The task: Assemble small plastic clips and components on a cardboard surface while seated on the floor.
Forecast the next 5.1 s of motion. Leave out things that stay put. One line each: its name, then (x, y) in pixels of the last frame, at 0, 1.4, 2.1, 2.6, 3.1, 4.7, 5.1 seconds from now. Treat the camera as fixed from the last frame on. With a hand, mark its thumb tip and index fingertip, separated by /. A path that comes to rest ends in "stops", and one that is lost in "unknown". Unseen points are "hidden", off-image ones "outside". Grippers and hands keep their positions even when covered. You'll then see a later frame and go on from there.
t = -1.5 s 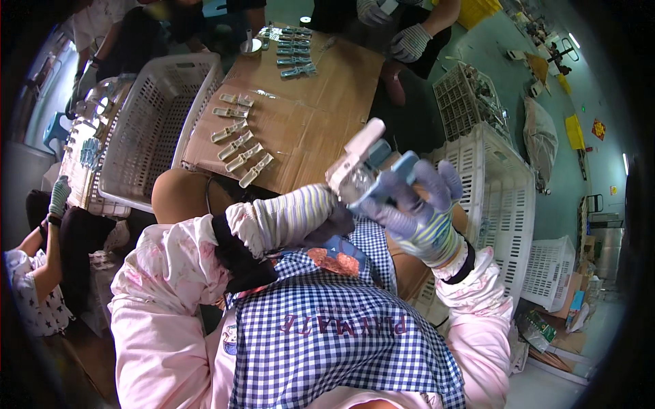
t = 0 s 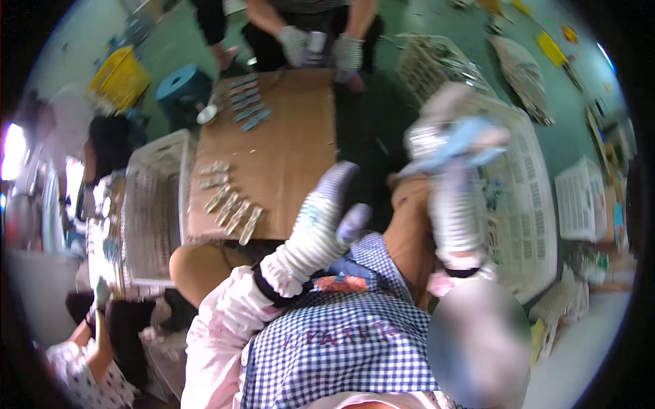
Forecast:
strip of cream plastic clips: (227, 201) (227, 201) (224, 207) (246, 177) (255, 171) (299, 143) (326, 125)
strip of clear tape: hidden (313, 140) (311, 187) hidden hidden (312, 194) (318, 193)
left hand: (353, 208)/(343, 169) (321, 160)/(325, 167) (317, 226)/(325, 230) (327, 222)/(335, 229) (322, 223)/(330, 223) (322, 217)/(329, 219) (320, 219)/(329, 224)
right hand: (445, 156)/(440, 144) (487, 173)/(493, 168) (264, 219)/(254, 219) (248, 168)/(239, 163) (237, 217)/(231, 207) (307, 146)/(315, 124) (298, 160)/(302, 154)

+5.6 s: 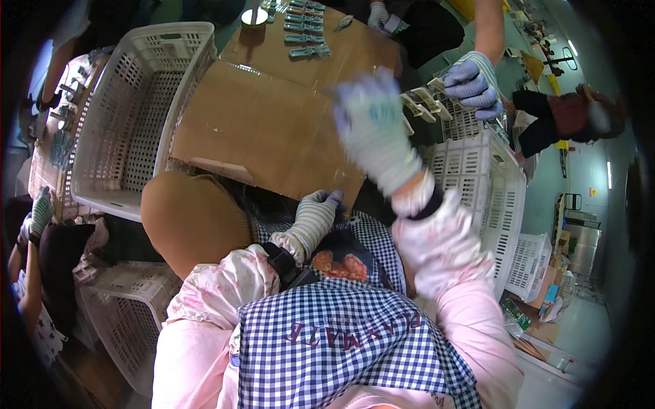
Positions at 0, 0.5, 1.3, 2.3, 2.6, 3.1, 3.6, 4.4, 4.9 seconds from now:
strip of cream plastic clips: (418, 106) (364, 132) (393, 135) (362, 129) (365, 118) (368, 125) (363, 134) stops
right hand: (340, 107)/(336, 91) (324, 111)/(316, 89) (354, 169)/(349, 165) (340, 159)/(336, 153) (338, 162)/(335, 146) (340, 147)/(347, 120) (380, 126)/(373, 105) (349, 184)/(345, 168) (342, 193)/(337, 173)

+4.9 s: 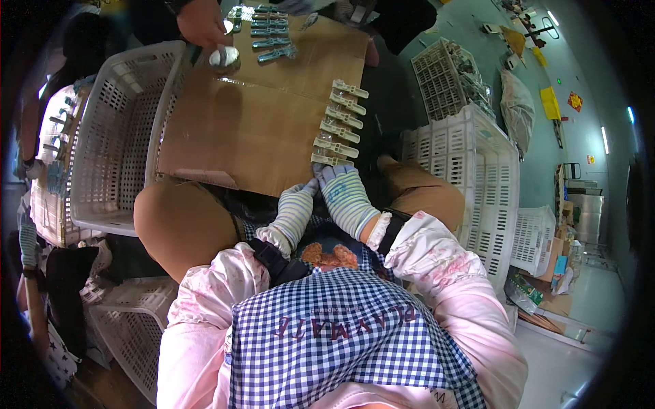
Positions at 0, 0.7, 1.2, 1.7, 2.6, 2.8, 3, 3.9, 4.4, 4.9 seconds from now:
metal spool with rod handle: (227, 27) (227, 27) (227, 27) (306, 98) (378, 118) (369, 125) (347, 133) (349, 177) (347, 176) (359, 176)
left hand: (316, 178)/(319, 183) (315, 177)/(321, 187) (320, 180)/(326, 191) (320, 180)/(327, 193) (321, 178)/(325, 187) (318, 179)/(323, 187) (315, 175)/(321, 184) (311, 175)/(317, 183) (312, 177)/(320, 183) (298, 174)/(302, 170)
right hand: (329, 185)/(321, 165) (338, 156)/(334, 146) (266, 131)/(275, 94) (285, 121)/(299, 82) (362, 120)/(377, 102) (358, 127)/(369, 110) (339, 136)/(347, 126) (339, 185)/(341, 161) (342, 186)/(344, 148) (354, 176)/(348, 163)

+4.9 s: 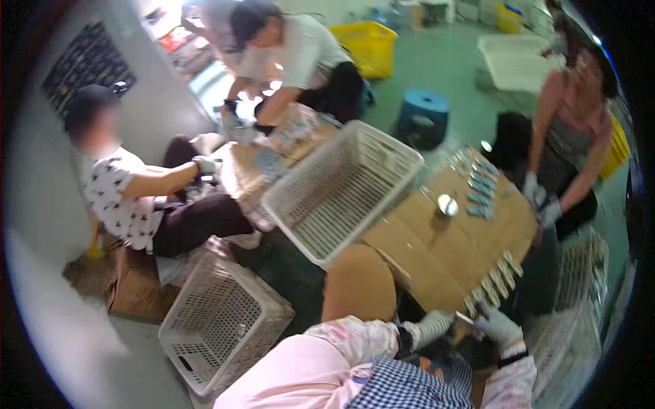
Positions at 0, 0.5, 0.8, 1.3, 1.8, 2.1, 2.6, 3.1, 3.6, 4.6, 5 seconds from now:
strip of cream plastic clips: (493, 285) (493, 285) (493, 285) (493, 285) (493, 285) (493, 285) (498, 277) (514, 279) (519, 273) (521, 257) (528, 250)
metal spool with rod handle: (476, 322) (477, 307) (491, 284) (461, 288) (464, 287) (460, 288) (461, 290) (466, 284) (472, 284) (485, 267) (496, 256)
left hand: (434, 301)/(439, 299) (447, 301)/(450, 308) (446, 303)/(444, 314) (451, 306)/(449, 314) (451, 308)/(447, 316) (452, 306)/(450, 315) (464, 301)/(451, 307) (468, 286)/(460, 277) (476, 264)/(454, 268) (491, 247)/(482, 244) (496, 249)/(498, 243)
right hand: (473, 319)/(474, 308) (471, 306)/(478, 291) (488, 283)/(497, 273) (453, 300)/(470, 279) (460, 294)/(474, 276) (459, 296)/(469, 279) (455, 305)/(467, 280) (467, 284)/(471, 274) (466, 295)/(490, 274) (480, 277)/(496, 254) (492, 262)/(498, 253)

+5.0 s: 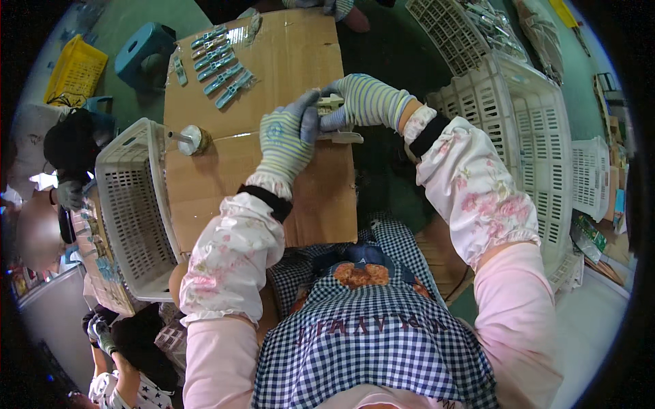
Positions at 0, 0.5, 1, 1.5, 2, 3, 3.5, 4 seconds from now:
strip of cream plastic clips: (332, 115) (319, 89) (312, 68) (316, 98) (325, 210) (331, 146) (338, 149) (311, 139)
metal spool with rod handle: (324, 110) (318, 91) (311, 70) (316, 99) (328, 200) (330, 144) (331, 139) (310, 138)
left hand: (313, 109)/(313, 95) (307, 75)/(307, 75) (298, 41)/(296, 58) (301, 79)/(299, 87) (317, 182)/(314, 182) (315, 132)/(309, 131) (310, 117)/(305, 126) (288, 101)/(307, 117)
right hand: (323, 125)/(328, 101) (325, 110)/(325, 71) (317, 86)/(319, 48) (334, 119)/(322, 82) (336, 226)/(324, 181) (336, 170)/(330, 127) (315, 146)/(327, 111) (328, 159)/(320, 116)

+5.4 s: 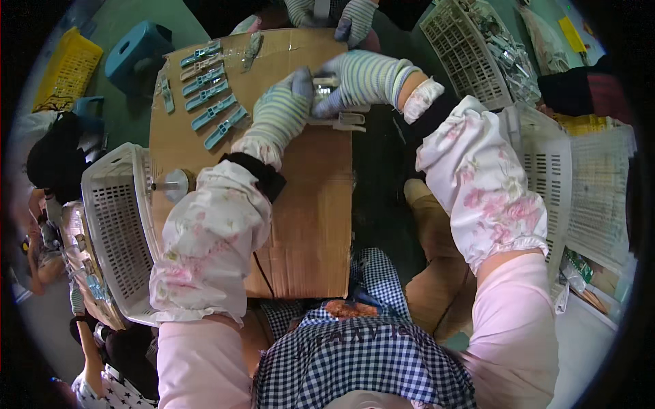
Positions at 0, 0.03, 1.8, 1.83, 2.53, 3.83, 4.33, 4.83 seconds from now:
strip of cream plastic clips: (333, 102) (327, 102) (326, 203) (326, 203) (327, 217) (318, 175) (321, 142) (328, 114)
metal spool with rod handle: (322, 93) (317, 91) (323, 201) (323, 200) (325, 215) (315, 173) (319, 141) (322, 110)
left hand: (309, 75)/(306, 82) (306, 72)/(304, 81) (306, 172)/(307, 176) (307, 172)/(307, 176) (306, 192)/(308, 193) (301, 153)/(298, 151) (304, 124)/(295, 120) (308, 100)/(300, 88)
right hand: (327, 116)/(329, 85) (326, 117)/(326, 82) (331, 229)/(333, 188) (330, 227)/(332, 186) (328, 248)/(332, 204) (319, 204)/(325, 161) (323, 171)/(328, 128) (322, 132)/(326, 91)

